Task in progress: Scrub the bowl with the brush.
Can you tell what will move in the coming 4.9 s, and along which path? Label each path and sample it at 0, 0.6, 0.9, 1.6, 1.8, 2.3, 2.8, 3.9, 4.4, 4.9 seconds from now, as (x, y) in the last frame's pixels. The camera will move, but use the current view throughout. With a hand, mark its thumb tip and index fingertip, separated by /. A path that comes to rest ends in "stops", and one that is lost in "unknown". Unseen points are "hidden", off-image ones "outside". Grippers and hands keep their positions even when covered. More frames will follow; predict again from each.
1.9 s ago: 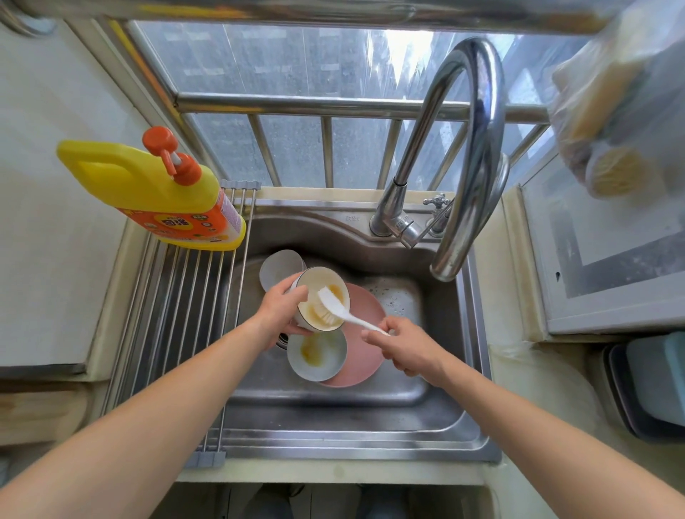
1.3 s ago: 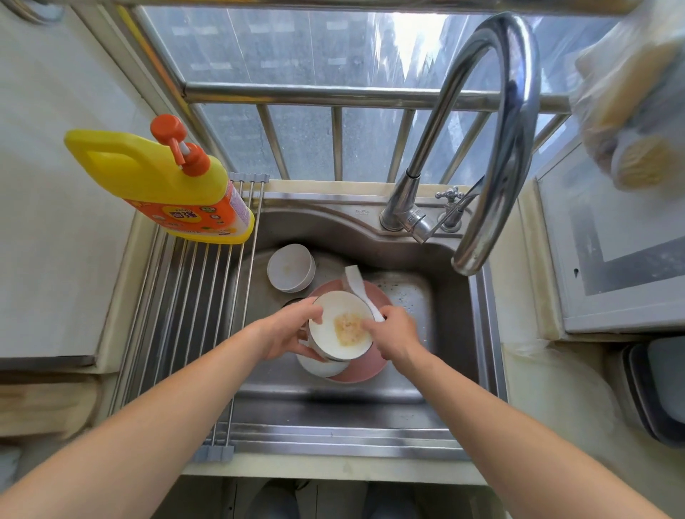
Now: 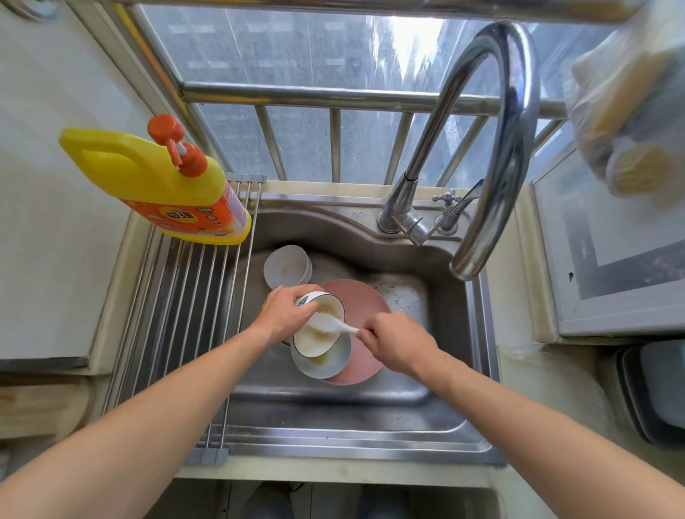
white bowl with dark rim: (318, 324) (317, 314) (324, 315) (323, 316) (325, 311) (320, 313) (317, 310) (339, 333) (344, 332) (316, 313)
white dish brush: (341, 326) (340, 336) (345, 305) (346, 310) (346, 313) (341, 321) (339, 338) (357, 303) (347, 297) (339, 281)
left hand: (315, 301)/(327, 292) (308, 292)/(321, 283) (316, 290)/(328, 284) (318, 294)/(331, 290) (318, 290)/(331, 285) (316, 292)/(326, 284) (308, 290)/(316, 279) (311, 302)/(320, 321) (349, 350)/(344, 348) (317, 304)/(317, 299)
right hand: (361, 328)/(375, 343) (356, 328)/(350, 353) (374, 320)/(380, 320) (366, 322)/(377, 329) (368, 327)/(378, 333) (360, 322)/(371, 340) (356, 328)/(343, 356) (359, 316)/(361, 327) (362, 297)/(358, 324) (375, 293)/(367, 304)

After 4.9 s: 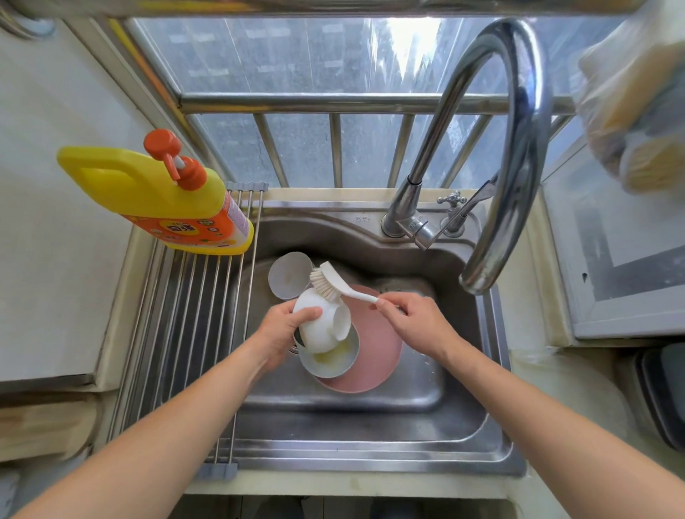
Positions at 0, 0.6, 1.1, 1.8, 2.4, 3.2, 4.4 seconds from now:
white bowl with dark rim: (322, 321) (342, 294) (339, 304) (333, 307) stops
white dish brush: (345, 288) (380, 276) (366, 282) (360, 294) (359, 294) (354, 283) (340, 302)
left hand: (322, 312)/(322, 307) (337, 292)/(339, 290) (332, 302)/(339, 296) (316, 299)/(327, 299) (315, 301)/(325, 301) (333, 327)/(333, 307) (329, 329)/(328, 304)
right hand: (381, 300)/(374, 310) (408, 293)/(409, 306) (399, 304)/(402, 315) (384, 316)/(376, 317) (387, 316)/(380, 324) (384, 299)/(381, 305) (374, 312)/(368, 312)

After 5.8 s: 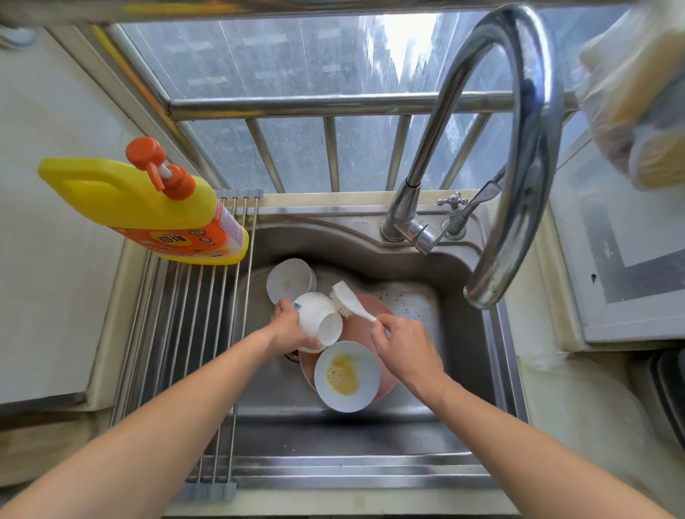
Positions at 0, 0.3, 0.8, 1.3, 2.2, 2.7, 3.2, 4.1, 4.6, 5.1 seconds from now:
white bowl with dark rim: (318, 320) (320, 319) (320, 319) (319, 323) (321, 320) (319, 323) (320, 325) (323, 338) (326, 321) (323, 321)
white dish brush: (355, 305) (350, 300) (351, 298) (329, 304) (350, 302) (342, 310) (335, 310) (340, 308) (355, 295) (351, 295)
left hand: (322, 342)/(290, 305) (322, 342)/(299, 310) (324, 341)/(303, 313) (321, 345)/(301, 311) (315, 318)/(318, 313) (318, 350)/(316, 330) (324, 345)/(305, 307) (333, 327)/(331, 323) (310, 316)/(318, 312) (305, 314)/(312, 309)
right hand: (379, 324)/(379, 337) (375, 318)/(374, 334) (375, 313)/(369, 327) (357, 317)/(352, 332) (377, 320)/(367, 331) (375, 328)/(370, 342) (367, 325)/(360, 337) (372, 317)/(369, 333) (380, 309)/(373, 320) (375, 308)/(366, 315)

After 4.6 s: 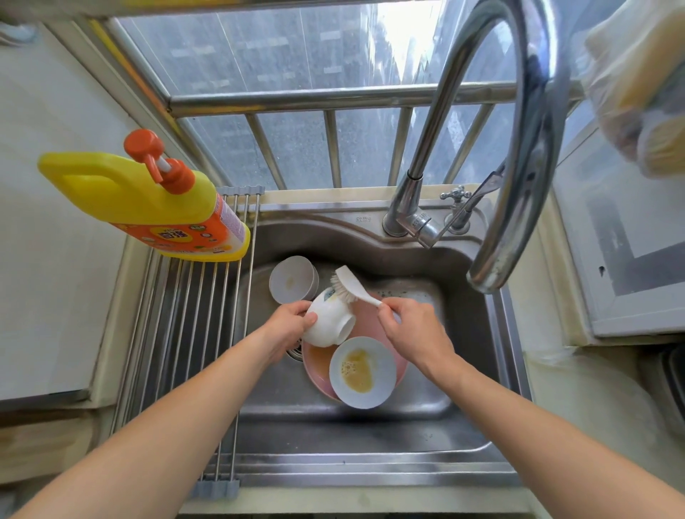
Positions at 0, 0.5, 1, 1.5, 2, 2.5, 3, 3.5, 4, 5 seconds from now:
white bowl with dark rim: (329, 318) (326, 318) (316, 332) (321, 324) (323, 328) (321, 324) (319, 330) (321, 318) (317, 325) (314, 327)
white dish brush: (358, 291) (353, 291) (336, 305) (346, 300) (352, 299) (352, 297) (345, 302) (346, 295) (330, 306) (337, 305)
left hand: (313, 313)/(321, 309) (307, 311)/(315, 306) (332, 331)/(321, 317) (337, 335)/(328, 321) (335, 331)/(331, 320) (326, 329)/(312, 300) (331, 346)/(303, 305) (331, 337)/(303, 308) (326, 336)/(301, 305) (322, 347)/(283, 314)
right hand: (383, 305)/(376, 316) (378, 304)/(369, 311) (369, 316)/(362, 327) (375, 315)/(364, 325) (379, 313)/(373, 328) (380, 310)/(371, 318) (373, 316)/(365, 325) (371, 308)/(363, 314) (363, 318)/(355, 327) (367, 317)/(358, 327)

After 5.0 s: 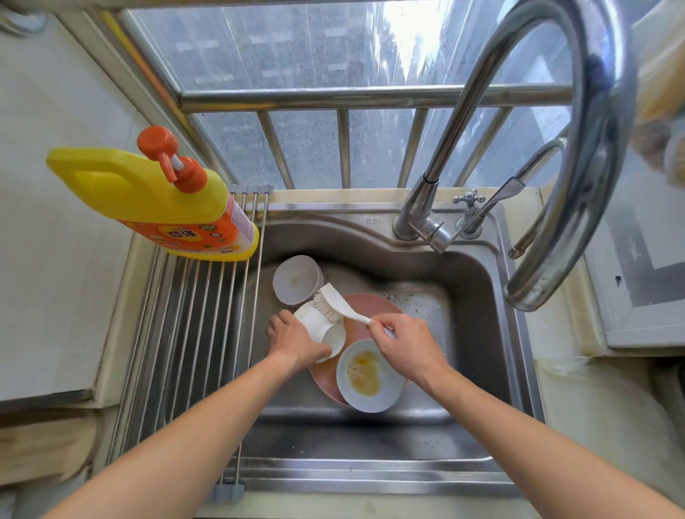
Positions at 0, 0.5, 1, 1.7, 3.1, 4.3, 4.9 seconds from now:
white bowl with dark rim: (320, 329) (323, 322) (328, 325) (320, 328) (329, 333) (298, 298) (287, 305)
white dish brush: (345, 308) (348, 302) (348, 301) (353, 310) (355, 303) (362, 311) (363, 321)
left hand: (328, 350)/(289, 315) (332, 343)/(294, 317) (333, 343)/(313, 304) (333, 331)/(294, 311) (332, 344)/(335, 332) (304, 320)/(304, 320) (298, 329)/(305, 333)
right hand: (375, 321)/(365, 330) (379, 316)/(370, 325) (376, 317)/(368, 325) (382, 325)/(374, 337) (384, 315)/(376, 323) (390, 323)/(387, 331) (387, 332)/(387, 341)

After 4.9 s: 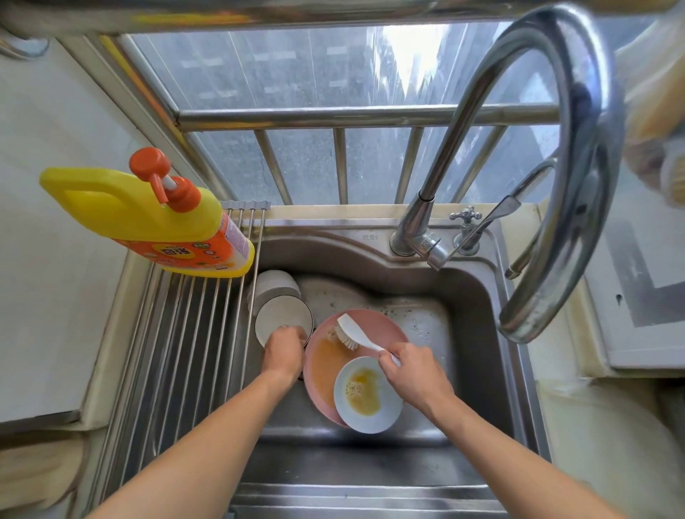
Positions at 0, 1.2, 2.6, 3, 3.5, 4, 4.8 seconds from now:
white dish brush: (361, 338) (372, 328) (347, 378) (368, 348) (365, 348) (360, 352) (353, 375)
pale blue-white bowl: (367, 394) (347, 359) (343, 363) (354, 351) (351, 344) (346, 356) (348, 362)
left hand: (295, 346)/(302, 350) (321, 367)/(320, 357) (346, 334)/(341, 325) (331, 360)/(344, 323) (330, 364)/(335, 323) (319, 373)/(331, 338) (322, 371)/(334, 349)
right hand: (384, 350)/(385, 359) (403, 345)/(394, 349) (373, 379)/(363, 381) (392, 361)/(388, 356) (388, 361)/(379, 360) (390, 367)/(375, 359) (377, 371)/(368, 370)

